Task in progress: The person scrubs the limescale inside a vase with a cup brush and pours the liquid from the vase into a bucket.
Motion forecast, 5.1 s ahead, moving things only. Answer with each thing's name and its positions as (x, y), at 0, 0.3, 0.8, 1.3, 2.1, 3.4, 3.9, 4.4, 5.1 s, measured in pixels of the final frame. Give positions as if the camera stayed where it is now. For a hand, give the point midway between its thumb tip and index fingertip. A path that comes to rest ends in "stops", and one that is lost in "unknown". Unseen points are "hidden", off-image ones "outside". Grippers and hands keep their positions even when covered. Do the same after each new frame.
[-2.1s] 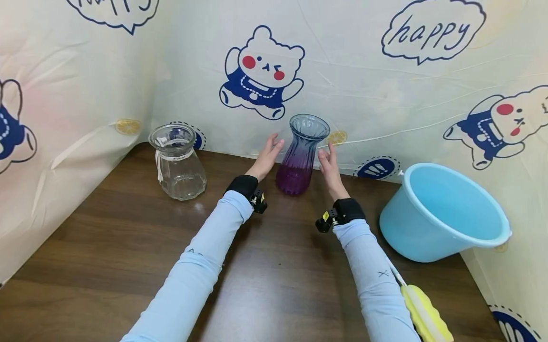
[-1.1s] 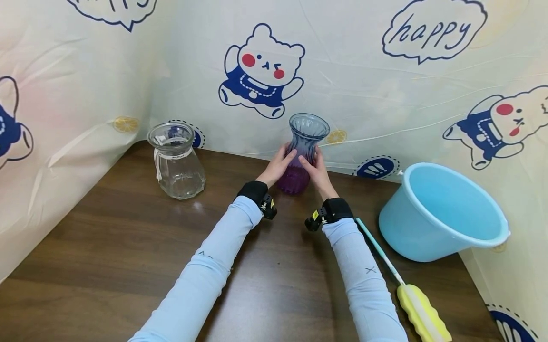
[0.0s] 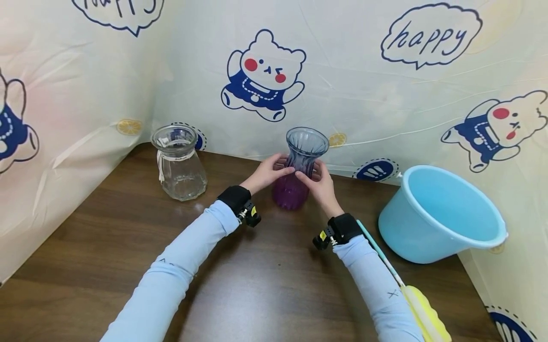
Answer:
purple and blue glass vase: (298, 170) (296, 177) (296, 190) (295, 206) (291, 238) stops
left hand: (284, 162) (281, 169) (280, 184) (278, 200) (275, 233) (294, 235) stops
right hand: (298, 165) (295, 172) (296, 181) (295, 197) (289, 233) (301, 240) (314, 228) (329, 220) (349, 215)

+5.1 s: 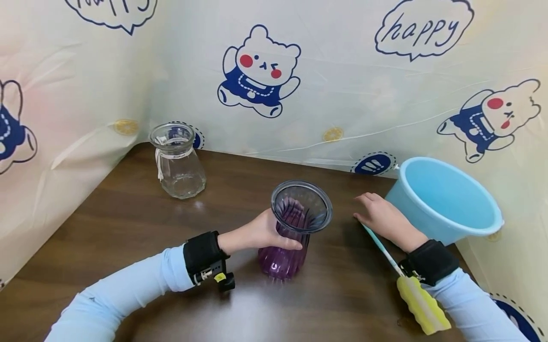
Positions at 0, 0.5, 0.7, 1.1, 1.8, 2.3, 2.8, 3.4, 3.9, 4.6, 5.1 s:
cup brush with yellow sponge and teal handle: (397, 269) (397, 269) (398, 262) (396, 262) (392, 259) (395, 253) (387, 252) (379, 229) (399, 206) (426, 181) (422, 169)
right hand: (347, 208) (351, 210) (351, 212) (350, 224) (355, 229) (362, 222) (363, 206) (379, 177) (425, 141) (520, 111) unknown

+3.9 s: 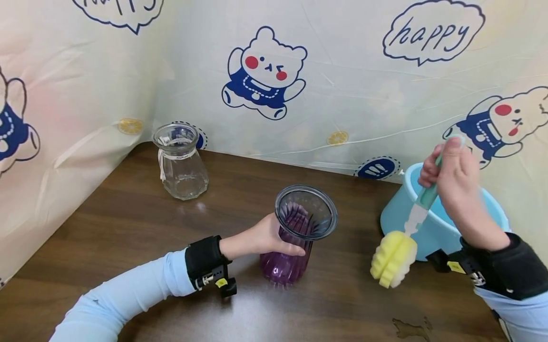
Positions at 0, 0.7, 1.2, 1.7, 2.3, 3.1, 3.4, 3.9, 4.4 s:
cup brush with yellow sponge and teal handle: (415, 220) (440, 192) (436, 178) (432, 166) (388, 175) (364, 185) (357, 186) (346, 189) (336, 194)
right hand: (434, 148) (535, 120) unknown

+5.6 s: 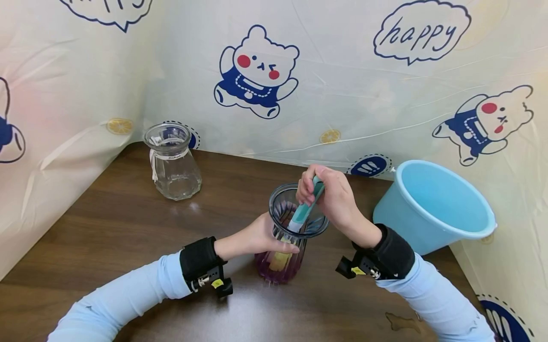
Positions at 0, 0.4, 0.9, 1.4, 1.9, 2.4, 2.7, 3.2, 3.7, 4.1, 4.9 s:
cup brush with yellow sponge and teal handle: (295, 226) (305, 214) (306, 207) (296, 219) (294, 226) (294, 216) (292, 222) (291, 225) (290, 232) (294, 226) (303, 216)
right hand: (307, 179) (348, 157) (358, 148) (315, 174) (297, 187) (301, 174) (297, 186) (285, 198) (283, 206) (304, 188) (350, 168)

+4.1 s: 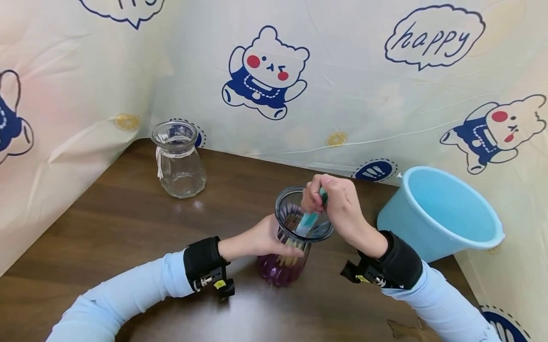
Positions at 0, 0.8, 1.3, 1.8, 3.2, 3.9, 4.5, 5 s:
cup brush with yellow sponge and teal handle: (302, 230) (312, 220) (306, 221) (293, 230) (313, 218) (298, 228) (305, 222) (306, 223)
right hand: (314, 191) (362, 173) (353, 175) (308, 181) (370, 168) (306, 198) (327, 187) (310, 184)

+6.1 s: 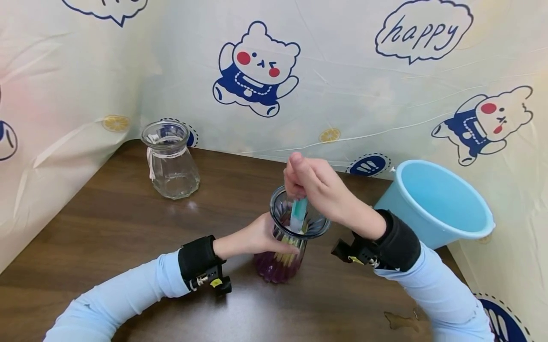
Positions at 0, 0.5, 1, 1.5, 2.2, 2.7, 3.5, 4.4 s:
cup brush with yellow sponge and teal handle: (295, 224) (301, 205) (297, 222) (296, 227) (309, 203) (298, 223) (311, 213) (289, 224)
right hand: (292, 175) (316, 128) (307, 145) (302, 162) (353, 116) (334, 152) (367, 141) (313, 174)

